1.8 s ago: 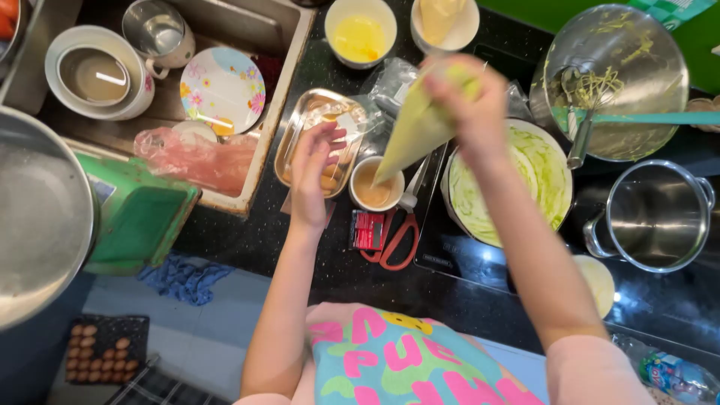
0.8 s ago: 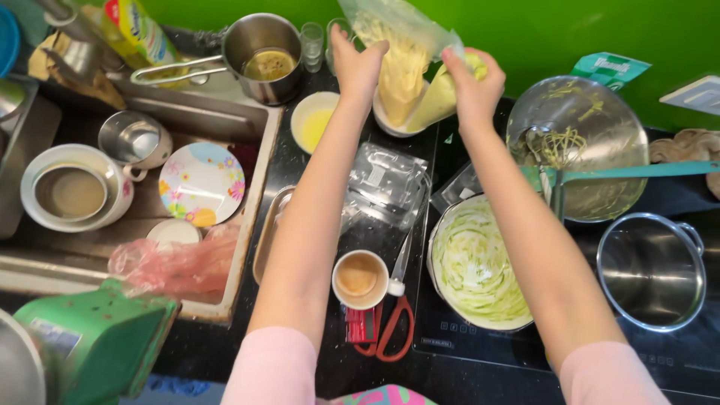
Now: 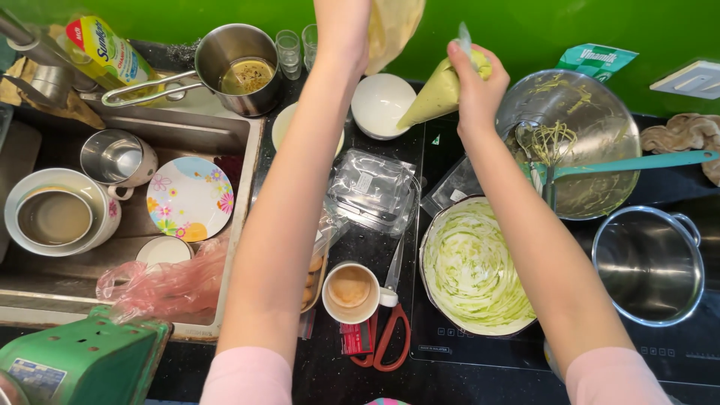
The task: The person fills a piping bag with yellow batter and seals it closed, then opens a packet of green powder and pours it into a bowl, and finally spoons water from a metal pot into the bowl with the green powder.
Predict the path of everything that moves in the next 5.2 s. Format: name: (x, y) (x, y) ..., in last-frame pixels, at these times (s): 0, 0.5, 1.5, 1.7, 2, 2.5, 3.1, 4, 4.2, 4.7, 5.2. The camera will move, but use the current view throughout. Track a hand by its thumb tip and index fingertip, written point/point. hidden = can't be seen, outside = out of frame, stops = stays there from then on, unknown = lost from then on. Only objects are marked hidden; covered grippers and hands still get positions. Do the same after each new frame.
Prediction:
piping bag of green batter: (441, 92) (423, 141) outside stops
piping bag of yellow batter: (393, 69) (389, 84) (318, 377) (324, 356) (308, 392) (318, 387) (317, 395) (319, 392) (322, 381) (321, 384) (323, 378)
right hand: (454, 48)/(461, 47) (419, 56)/(425, 46) (411, 334)/(390, 305) (410, 285)/(388, 285) (377, 363)/(390, 293) (421, 308)/(406, 288) (409, 313)/(401, 297) (390, 325)/(377, 306) (394, 321)/(379, 310) (389, 322)/(370, 322) (379, 323)/(376, 312)

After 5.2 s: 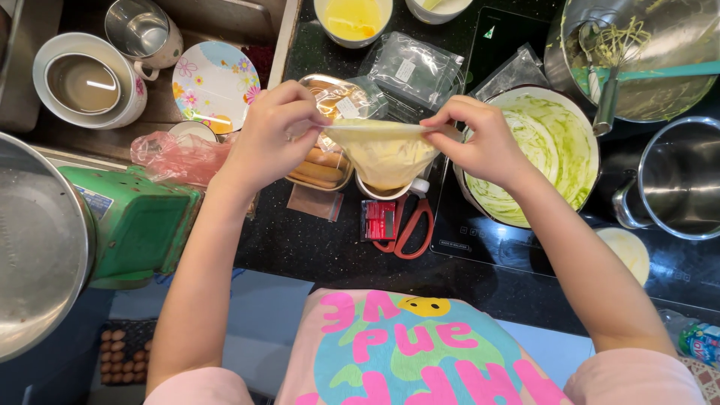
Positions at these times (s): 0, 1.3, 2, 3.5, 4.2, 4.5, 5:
left hand: (318, 130)/(318, 122) (387, 161)/(385, 133) (383, 157)/(384, 137) (381, 128)/(378, 115) (365, 138)/(369, 129) (373, 134)/(379, 124) (377, 137)/(377, 132)
right hand: (431, 136)/(429, 125) (406, 150)/(400, 116) (411, 150)/(400, 124) (408, 130)/(398, 115) (404, 139)/(403, 125) (407, 138)/(408, 126) (410, 145)/(412, 142)

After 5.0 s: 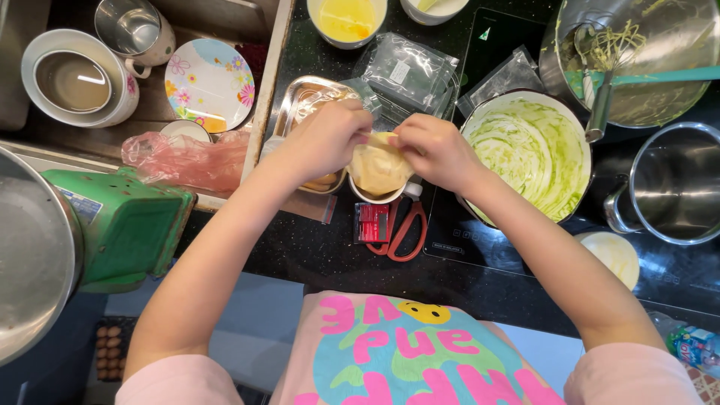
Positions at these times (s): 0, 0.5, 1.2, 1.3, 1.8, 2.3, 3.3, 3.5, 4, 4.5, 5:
left hand: (363, 140)/(363, 135) (354, 147)/(363, 143) (365, 151)/(369, 145) (365, 152)/(372, 145) (369, 157)/(369, 145) (373, 154)/(369, 147) (376, 160)/(374, 152) (376, 159)/(373, 150) (359, 151)/(358, 144) (360, 150)/(358, 146) (363, 152)/(358, 133)
right hand: (396, 148)/(399, 144) (387, 152)/(386, 131) (391, 155)/(396, 152) (391, 158)/(396, 152) (396, 165)/(389, 149) (401, 177)/(405, 145) (413, 160)/(421, 128) (439, 151)/(436, 144) (463, 151)/(461, 135) (438, 142)/(441, 135) (422, 144)/(404, 153)

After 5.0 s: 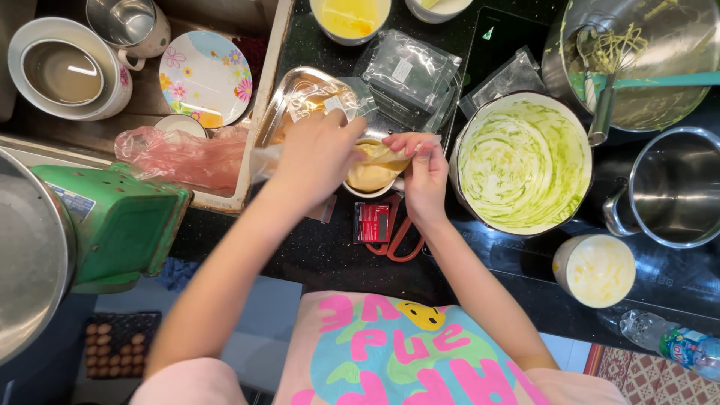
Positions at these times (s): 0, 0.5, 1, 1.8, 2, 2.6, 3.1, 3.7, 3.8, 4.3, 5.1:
left hand: (366, 151)/(361, 131) (311, 153)/(301, 138) (370, 143)/(343, 87) (359, 131)/(367, 119) (357, 123)/(373, 139) (369, 159)/(371, 140) (360, 170)/(362, 164) (350, 197)/(357, 191) (347, 187)/(350, 182) (356, 205)/(363, 200) (358, 203)/(359, 199)
right hand: (425, 143)/(407, 152) (423, 133)/(407, 147) (397, 127)/(383, 97) (393, 140)/(377, 144) (389, 158)/(367, 151) (377, 146)/(375, 126) (387, 139)/(392, 121) (393, 123)/(403, 100) (397, 130)/(394, 108) (394, 121)/(399, 127) (382, 201)/(384, 118)

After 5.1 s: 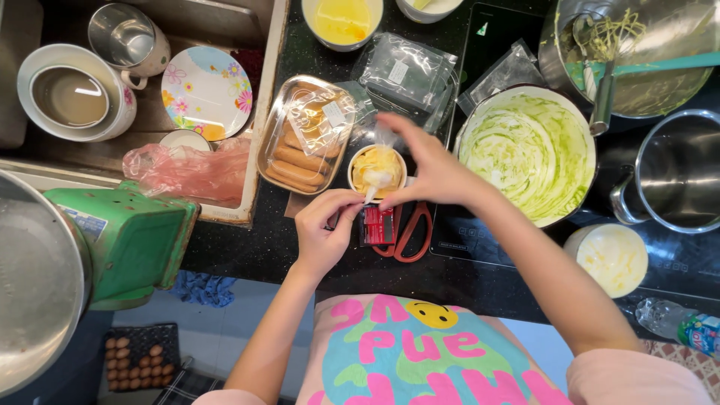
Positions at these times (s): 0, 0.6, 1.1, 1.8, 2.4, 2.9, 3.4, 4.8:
piping bag of yellow batter: (377, 171) (377, 174) (391, 154) (469, 105) (387, 149) (378, 170) (384, 165) (396, 148)
left hand: (357, 203)/(358, 198) (360, 179)/(357, 173) (330, 152)/(332, 130) (392, 179)/(396, 175) (410, 160)/(386, 102) (374, 150)/(374, 135) (350, 170)/(357, 171) (373, 172)/(340, 109)
right hand: (382, 199)/(378, 116) (364, 194)/(362, 155) (427, 113)/(412, 98) (600, 0)/(543, 45) (423, 104)/(395, 116) (397, 143)/(380, 126) (415, 109)/(414, 117) (435, 78)/(421, 115)

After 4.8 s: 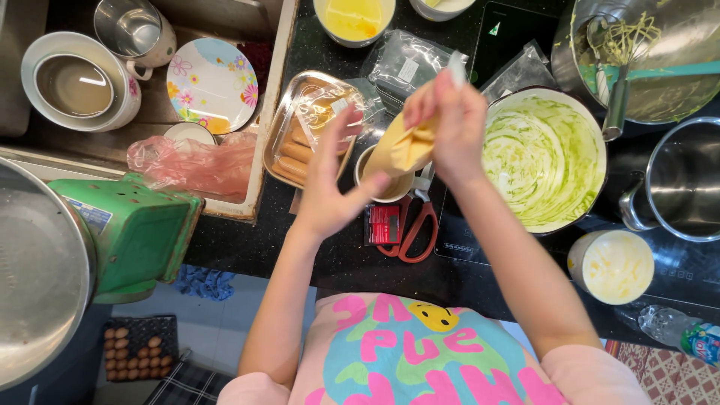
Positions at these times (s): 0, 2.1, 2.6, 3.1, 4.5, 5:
piping bag of yellow batter: (403, 146) outside outside outside outside hidden
white mug: (384, 178) (384, 178) (375, 173) (461, 65) (495, 20) (495, 20)
left hand: (380, 170)/(348, 105) (333, 103)/(342, 83) (375, 131)/(372, 102) (363, 157)/(357, 126) (356, 172)/(349, 148) (269, 209)/(263, 189)
right hand: (445, 76)/(430, 113) outside (390, 153)/(407, 161) (498, 60)/(505, 85) (456, 76)/(461, 102) (329, 202)/(337, 198)

